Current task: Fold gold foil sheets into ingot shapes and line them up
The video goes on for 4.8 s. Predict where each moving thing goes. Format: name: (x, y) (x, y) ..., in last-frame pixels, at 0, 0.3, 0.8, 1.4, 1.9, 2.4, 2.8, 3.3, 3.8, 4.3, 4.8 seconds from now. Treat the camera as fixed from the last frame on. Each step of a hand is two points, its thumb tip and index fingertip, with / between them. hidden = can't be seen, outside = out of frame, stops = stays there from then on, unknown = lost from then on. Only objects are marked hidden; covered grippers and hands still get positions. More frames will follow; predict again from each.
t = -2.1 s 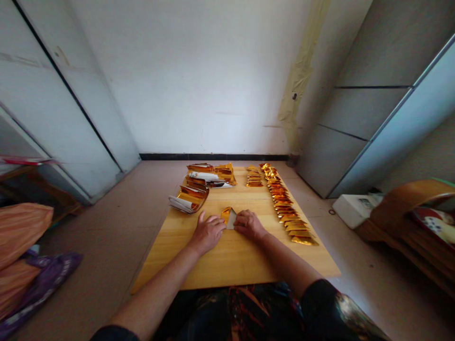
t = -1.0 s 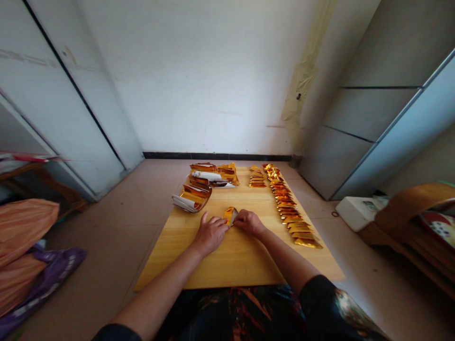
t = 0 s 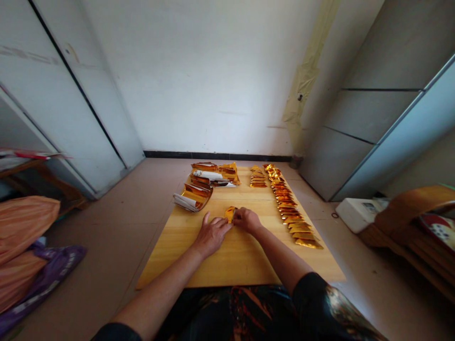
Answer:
right hand: (234, 222)/(234, 221) (236, 221)/(235, 218) (238, 222)/(236, 218) (237, 221)/(234, 208) (234, 221)/(233, 220) (235, 221)/(234, 221) (234, 222)/(233, 220) (234, 220)/(231, 217) (236, 222)/(236, 222) (237, 225)/(235, 227) (235, 227)/(236, 228)

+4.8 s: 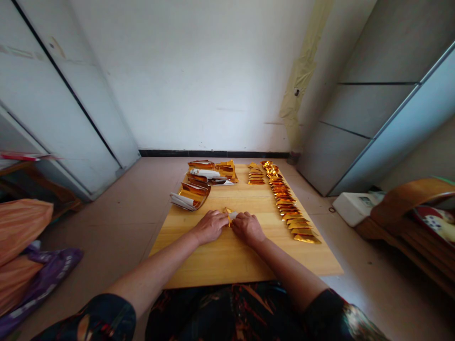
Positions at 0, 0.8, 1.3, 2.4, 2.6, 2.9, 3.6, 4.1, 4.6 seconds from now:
gold foil sheet: (230, 216) (230, 217) (232, 215) (236, 214) (236, 213) stops
left hand: (221, 225)/(228, 226) (221, 221)/(228, 222) (223, 221)/(229, 221) (231, 219)/(230, 220) (231, 216)/(231, 219) (232, 215)/(232, 218) (228, 210)/(232, 205) (231, 209)/(234, 204) (232, 209)/(234, 205)
right hand: (233, 225)/(234, 226) (231, 226)/(230, 229) (230, 225)/(232, 227) (241, 219)/(242, 221) (241, 219)/(241, 221) (243, 216)/(242, 219) (244, 214)/(243, 215) (245, 212)/(245, 211) (246, 213)/(246, 211)

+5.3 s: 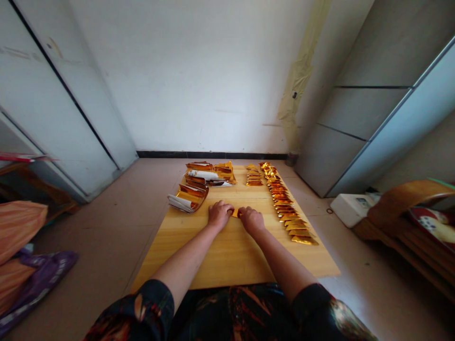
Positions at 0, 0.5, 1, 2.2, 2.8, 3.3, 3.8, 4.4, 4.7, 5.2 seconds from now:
left hand: (231, 211)/(234, 210) (229, 211)/(233, 210) (226, 211)/(233, 210) (226, 214)/(232, 209) (231, 208)/(232, 208) (235, 212)/(235, 205) (235, 215)/(233, 217) (224, 215)/(228, 213) stops
right hand: (241, 214)/(241, 215) (237, 216)/(234, 215) (240, 222)/(236, 219) (238, 215)/(236, 215) (239, 212)/(235, 210) (241, 216)/(237, 216) (239, 213)/(235, 215) (235, 214)/(233, 216) (228, 214)/(233, 213) (232, 215)/(234, 213)

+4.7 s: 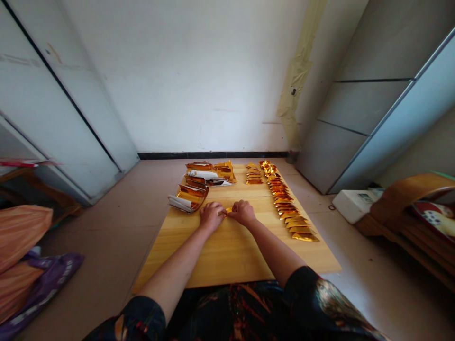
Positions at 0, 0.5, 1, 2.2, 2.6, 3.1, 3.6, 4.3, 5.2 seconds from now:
right hand: (229, 212)/(233, 212) (233, 214)/(234, 211) (239, 213)/(235, 212) (234, 213)/(235, 214) (234, 214)/(234, 215) (233, 214)/(234, 215) (233, 211)/(233, 212) (235, 210)/(234, 211) (230, 210)/(232, 211)

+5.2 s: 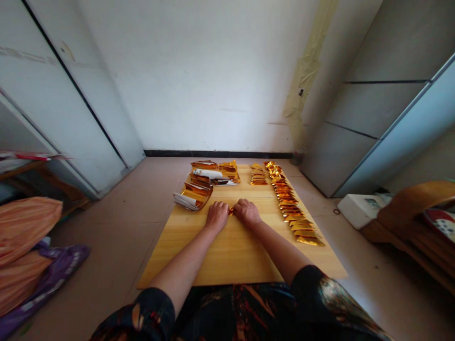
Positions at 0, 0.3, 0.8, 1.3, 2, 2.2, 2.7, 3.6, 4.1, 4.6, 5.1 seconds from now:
right hand: (235, 210)/(236, 211) (235, 209)/(235, 210) (235, 210)/(236, 210) (239, 210)/(241, 211) (241, 212)/(241, 210) (241, 211)/(241, 212) (242, 207)/(243, 210) (242, 209)/(243, 210) (244, 208)/(244, 210) (244, 208)/(244, 209) (240, 208)/(241, 208)

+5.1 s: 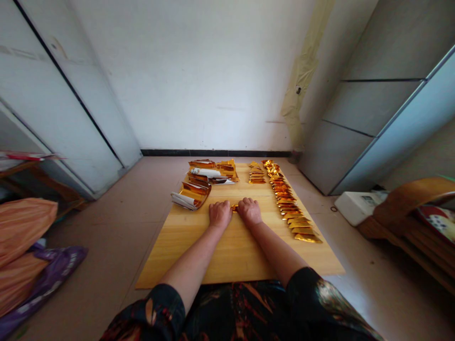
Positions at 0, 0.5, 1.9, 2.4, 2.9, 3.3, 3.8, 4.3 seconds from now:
gold foil sheet: (235, 207) (236, 207) (239, 202) (245, 198) (256, 185) stops
left hand: (229, 207)/(228, 208) (229, 208)/(228, 207) (234, 206)/(234, 206) (241, 201)/(241, 199) (240, 202)/(239, 198) (240, 204)/(240, 201) stops
right hand: (238, 207)/(240, 207) (243, 207)/(241, 208) (246, 203)/(246, 206) (251, 199)/(251, 201) (261, 186)/(261, 188) (261, 183)/(260, 186) (262, 182)/(262, 183) (252, 193)/(250, 193)

